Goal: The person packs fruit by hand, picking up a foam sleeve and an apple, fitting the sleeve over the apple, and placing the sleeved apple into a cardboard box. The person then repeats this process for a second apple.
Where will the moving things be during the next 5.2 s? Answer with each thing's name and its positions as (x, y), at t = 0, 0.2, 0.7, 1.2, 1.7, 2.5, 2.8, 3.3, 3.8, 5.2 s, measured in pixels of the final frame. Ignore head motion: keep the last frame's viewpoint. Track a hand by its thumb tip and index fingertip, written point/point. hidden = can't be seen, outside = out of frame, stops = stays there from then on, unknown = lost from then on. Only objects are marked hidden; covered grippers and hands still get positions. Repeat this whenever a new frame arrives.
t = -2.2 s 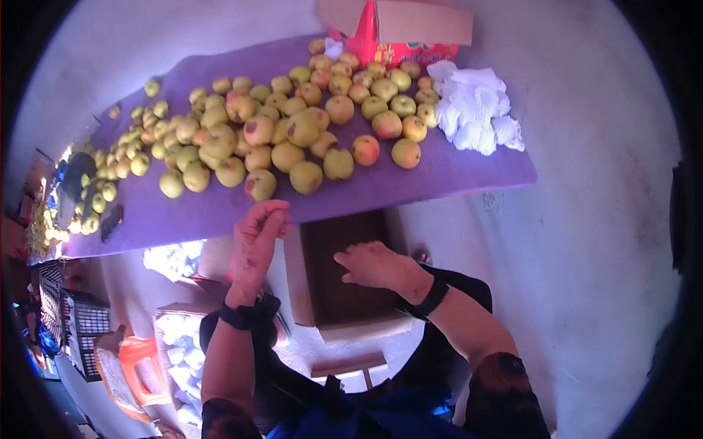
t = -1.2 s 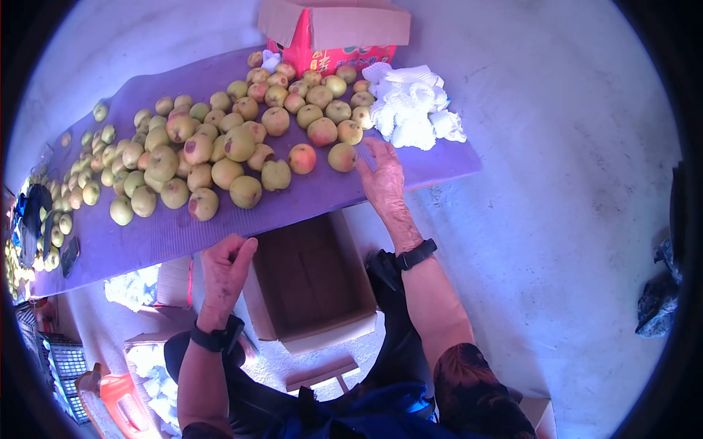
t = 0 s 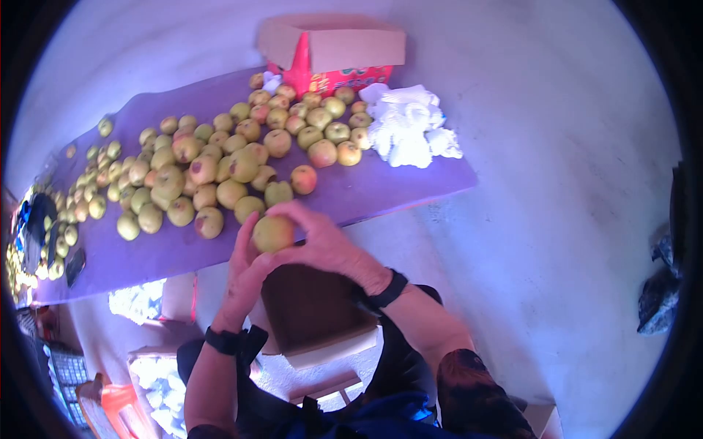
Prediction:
yellow-green apple: (274, 234) (272, 244) (255, 251) (246, 256) (235, 249) (271, 316) (280, 319) (241, 303) (227, 274) (228, 270)
white foam net sleeve: hidden hidden hidden (385, 139) (298, 143) (295, 261) (296, 260) (257, 238) (243, 223) (253, 241)
left hand: (270, 252)/(260, 215) (266, 247)/(268, 224) (244, 250)/(253, 239) (240, 255)/(247, 241) (244, 271)/(235, 220) (275, 343)/(284, 284) (287, 340)/(291, 285) (252, 329)/(254, 266) (236, 304)/(240, 246) (236, 295)/(234, 241)
right hand: (277, 260)/(272, 212) (274, 270)/(270, 221) (378, 162)/(384, 137) (390, 146)/(393, 132) (328, 164)/(318, 145) (313, 282)/(302, 262) (312, 275)/(305, 261) (267, 241)/(262, 227) (256, 228)/(249, 208) (273, 225)/(264, 209)

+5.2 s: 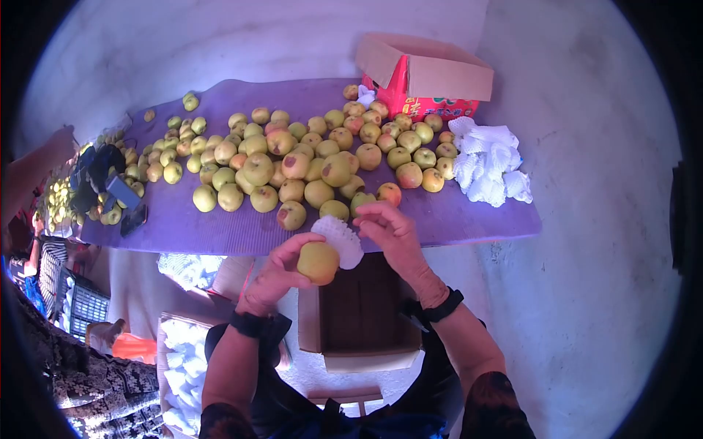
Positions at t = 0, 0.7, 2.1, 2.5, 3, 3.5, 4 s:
yellow-green apple: (317, 262) (307, 278) (330, 241) (335, 244) (346, 265) (348, 275) (347, 280)
white foam net sleeve: (338, 241) (346, 271) (350, 284) (347, 290) (356, 284) (355, 285) (348, 286)
left hand: (314, 286)/(321, 237) (293, 299)/(316, 252) (323, 248)/(326, 221) (326, 252)/(331, 223) (338, 262)/(347, 239) (346, 277)/(354, 254) (338, 280)/(351, 264)
right hand: (361, 232)/(355, 216) (363, 227)/(333, 240) (346, 273)/(334, 261) (341, 281)/(331, 271) (351, 262)/(345, 254) (353, 257)/(349, 251) (351, 256)/(346, 251)

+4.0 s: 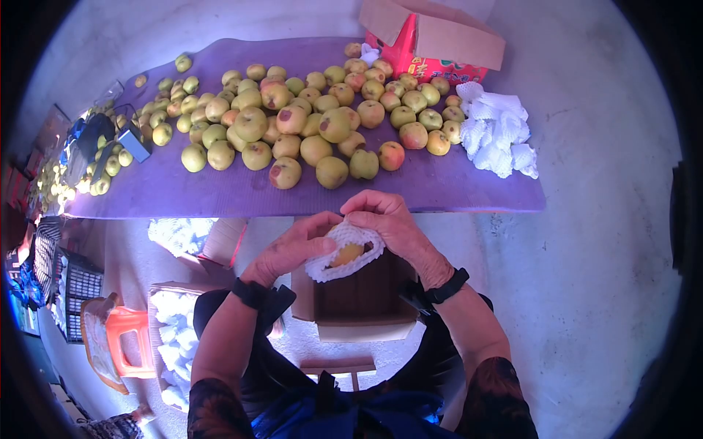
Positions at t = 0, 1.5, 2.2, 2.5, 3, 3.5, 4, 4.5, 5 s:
yellow-green apple: (345, 245) (343, 246) (346, 247) (347, 250) (314, 217) (323, 209) (324, 211) (330, 210) (319, 217)
white foam net sleeve: (346, 251) (343, 247) (347, 248) (348, 251) (314, 222) (322, 211) (321, 214) (326, 211) (318, 213)
left hand: (335, 244)/(350, 226) (341, 265)/(329, 204) (347, 268)/(330, 203) (347, 271)/(341, 207) (328, 237)/(306, 191) (287, 202)/(303, 186) (295, 209)/(299, 193) (303, 215)/(302, 188) (329, 229)/(315, 191)
right hand: (350, 217)/(344, 212) (337, 222)/(331, 210) (339, 216)/(336, 204) (340, 218)/(335, 212) (337, 225)/(332, 197) (308, 240)/(330, 180) (311, 241)/(328, 179) (318, 241)/(328, 176) (310, 244)/(319, 182)

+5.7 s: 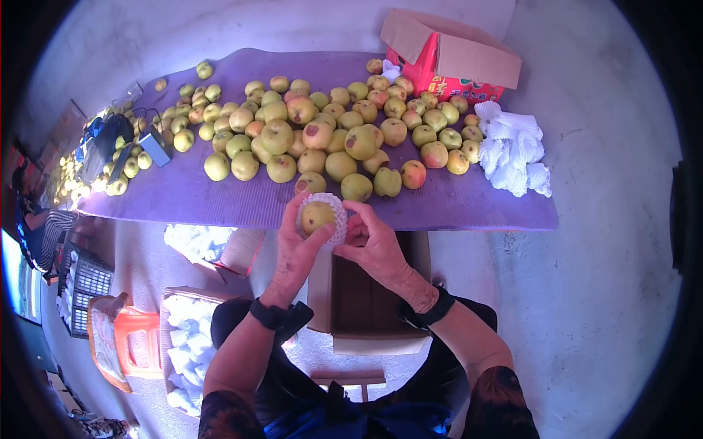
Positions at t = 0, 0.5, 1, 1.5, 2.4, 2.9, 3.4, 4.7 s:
yellow-green apple: (320, 218) (328, 224) (327, 225) (334, 235) (324, 223) (338, 237) (342, 248) (355, 255)
white foam net sleeve: (325, 219) (335, 229) (331, 228) (334, 235) (327, 221) (341, 234) (343, 247) (356, 250)
left hand: (329, 228)/(313, 195) (333, 231)/(326, 204) (317, 220)/(321, 200) (333, 233)/(334, 210) (328, 220)/(325, 200) (353, 243)/(339, 210) (351, 264)/(345, 221) (358, 276)/(363, 239)
right hand: (333, 255)/(342, 205) (340, 251)/(351, 201) (331, 260)/(343, 202) (337, 266)/(343, 205) (335, 251)/(351, 199) (358, 236)/(351, 214) (356, 236)/(352, 225) (355, 227)/(360, 235)

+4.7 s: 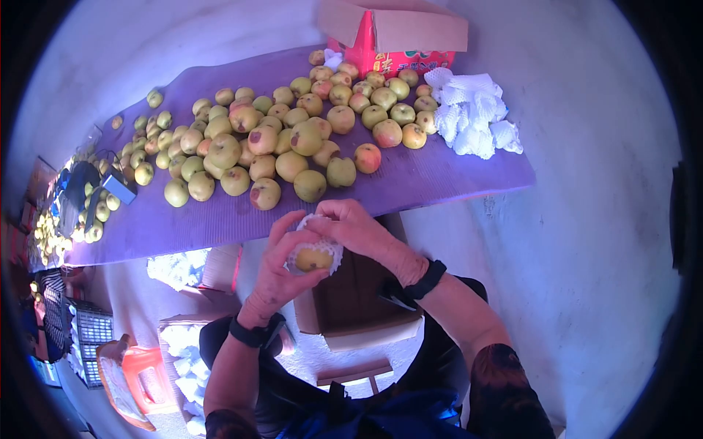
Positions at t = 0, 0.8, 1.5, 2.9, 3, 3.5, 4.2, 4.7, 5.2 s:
yellow-green apple: (313, 255) (286, 241) (294, 236) (311, 218) (311, 219) (313, 213) (317, 203) (313, 205) (303, 236)
white foam net sleeve: (314, 249) (300, 240) (293, 235) (310, 229) (309, 230) (307, 227) (312, 222) (310, 233) (314, 249)
left hand: (322, 276)/(317, 238) (284, 249)/(275, 214) (302, 236)/(293, 219) (288, 237)/(290, 219) (290, 241)/(287, 221) (281, 230)/(275, 214) (288, 250)/(284, 229) (286, 249)/(268, 219) (309, 247)/(292, 224)
right hand: (307, 226)/(317, 233) (312, 227)/(310, 221) (296, 266)/(292, 206) (313, 246)/(306, 194) (315, 247)/(305, 195) (318, 239)/(306, 190) (316, 227)/(314, 182) (311, 231)/(308, 185) (306, 259)/(296, 216)

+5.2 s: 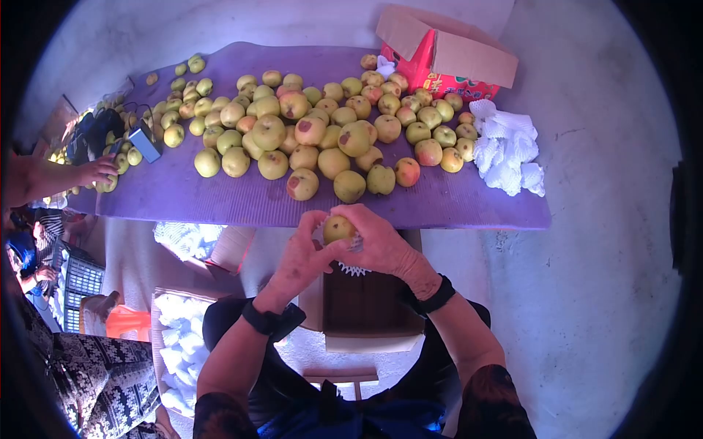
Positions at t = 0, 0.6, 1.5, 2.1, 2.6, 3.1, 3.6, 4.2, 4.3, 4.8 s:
yellow-green apple: (339, 230) (335, 229) (326, 217) (327, 215) (347, 220) (326, 233) (310, 229) (324, 234) (328, 236) (344, 243)
white foam net sleeve: (347, 246) (337, 230) (331, 206) (332, 199) (348, 202) (319, 216) (314, 210) (333, 226) (337, 230) (346, 240)
left hand: (345, 243)/(328, 217) (335, 223)/(342, 212) (334, 222)/(315, 195) (342, 239)/(315, 199) (312, 220)/(308, 195) (304, 215)/(335, 203) (286, 208)/(316, 197) (301, 202)/(322, 207) (305, 204)/(325, 212) (338, 230)/(339, 217)
right hand: (337, 254)/(337, 210) (335, 258)/(341, 195) (349, 226)/(352, 206) (354, 214)/(344, 213) (352, 214)/(346, 200) (320, 263)/(332, 203) (353, 246)/(379, 186) (348, 259)/(340, 243) (344, 255)/(338, 237) (338, 265)/(338, 222)

